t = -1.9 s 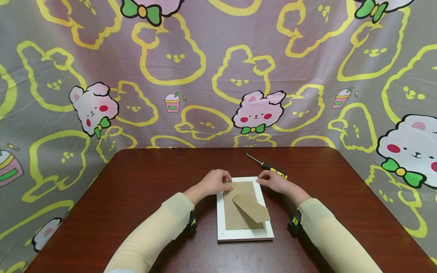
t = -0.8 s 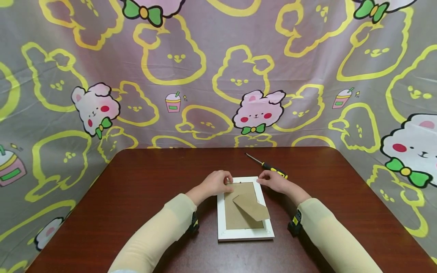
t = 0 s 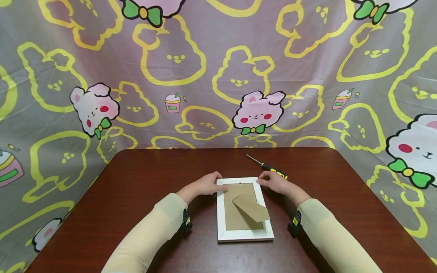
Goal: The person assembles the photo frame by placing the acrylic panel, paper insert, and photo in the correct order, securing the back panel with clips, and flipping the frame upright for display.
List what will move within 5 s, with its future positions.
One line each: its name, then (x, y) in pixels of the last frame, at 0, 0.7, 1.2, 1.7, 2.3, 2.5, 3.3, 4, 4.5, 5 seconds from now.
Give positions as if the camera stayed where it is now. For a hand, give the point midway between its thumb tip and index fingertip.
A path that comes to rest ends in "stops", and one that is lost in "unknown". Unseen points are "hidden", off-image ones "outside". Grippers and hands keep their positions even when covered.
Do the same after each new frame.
black and yellow screwdriver: (267, 167) (267, 167) (267, 167) (266, 166) (267, 167) (267, 167) (272, 166) (275, 170) (282, 176) (279, 183)
right hand: (257, 182) (257, 182) (262, 171) (268, 166) (269, 169) (269, 169) (274, 170) (274, 172) (277, 177) (280, 189)

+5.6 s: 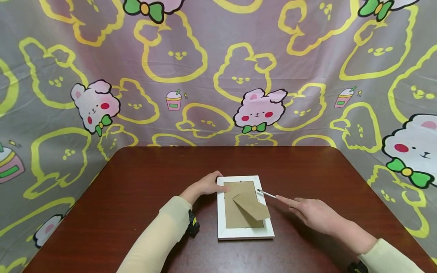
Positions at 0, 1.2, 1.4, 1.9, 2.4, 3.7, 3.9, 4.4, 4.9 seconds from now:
black and yellow screwdriver: (283, 200) (284, 205) (284, 204) (283, 205) (284, 204) (280, 202) (280, 202) (283, 198) (279, 192)
right hand: (283, 204) (280, 207) (279, 206) (278, 207) (280, 206) (277, 203) (277, 203) (275, 198) (272, 193)

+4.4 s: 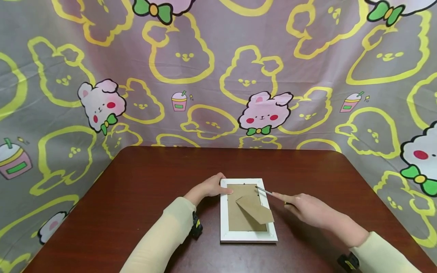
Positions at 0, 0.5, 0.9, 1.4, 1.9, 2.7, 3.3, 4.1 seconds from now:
black and yellow screwdriver: (287, 202) (283, 196) (279, 194) (274, 191) (271, 195) (271, 197) (270, 199) (275, 196)
right hand: (279, 202) (276, 196) (273, 193) (268, 192) (266, 195) stops

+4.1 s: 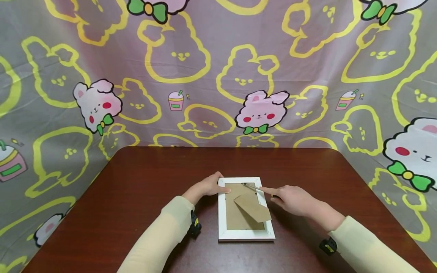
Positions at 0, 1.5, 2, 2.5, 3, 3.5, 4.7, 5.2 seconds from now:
black and yellow screwdriver: (272, 195) (262, 198) (257, 201) (256, 203) (256, 203) (257, 204) (259, 207) (266, 205)
right hand: (266, 194) (255, 199) (250, 202) (250, 204) (251, 204) (251, 205) (253, 208) (259, 206)

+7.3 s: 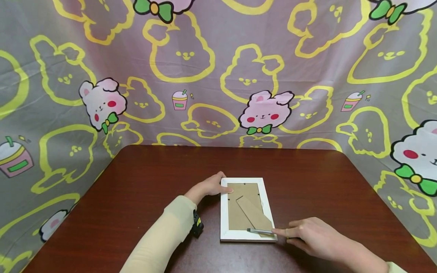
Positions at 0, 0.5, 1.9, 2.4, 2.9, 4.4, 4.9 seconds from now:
black and yellow screwdriver: (287, 236) (286, 236) (286, 233) (283, 232) (283, 231) (288, 205) (298, 199)
right hand: (280, 238) (279, 238) (280, 235) (278, 234) (277, 233) (279, 205) (290, 197)

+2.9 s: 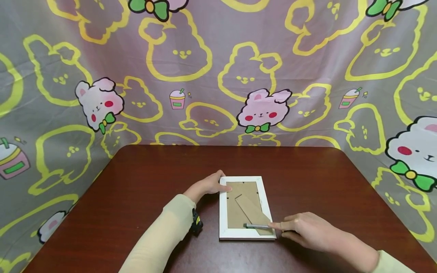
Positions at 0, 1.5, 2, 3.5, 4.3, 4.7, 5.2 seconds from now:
black and yellow screwdriver: (281, 229) (287, 202) (298, 197) (305, 196) (307, 198) stops
right hand: (276, 230) (278, 203) (289, 195) (301, 192) (300, 193) (298, 187) (293, 182)

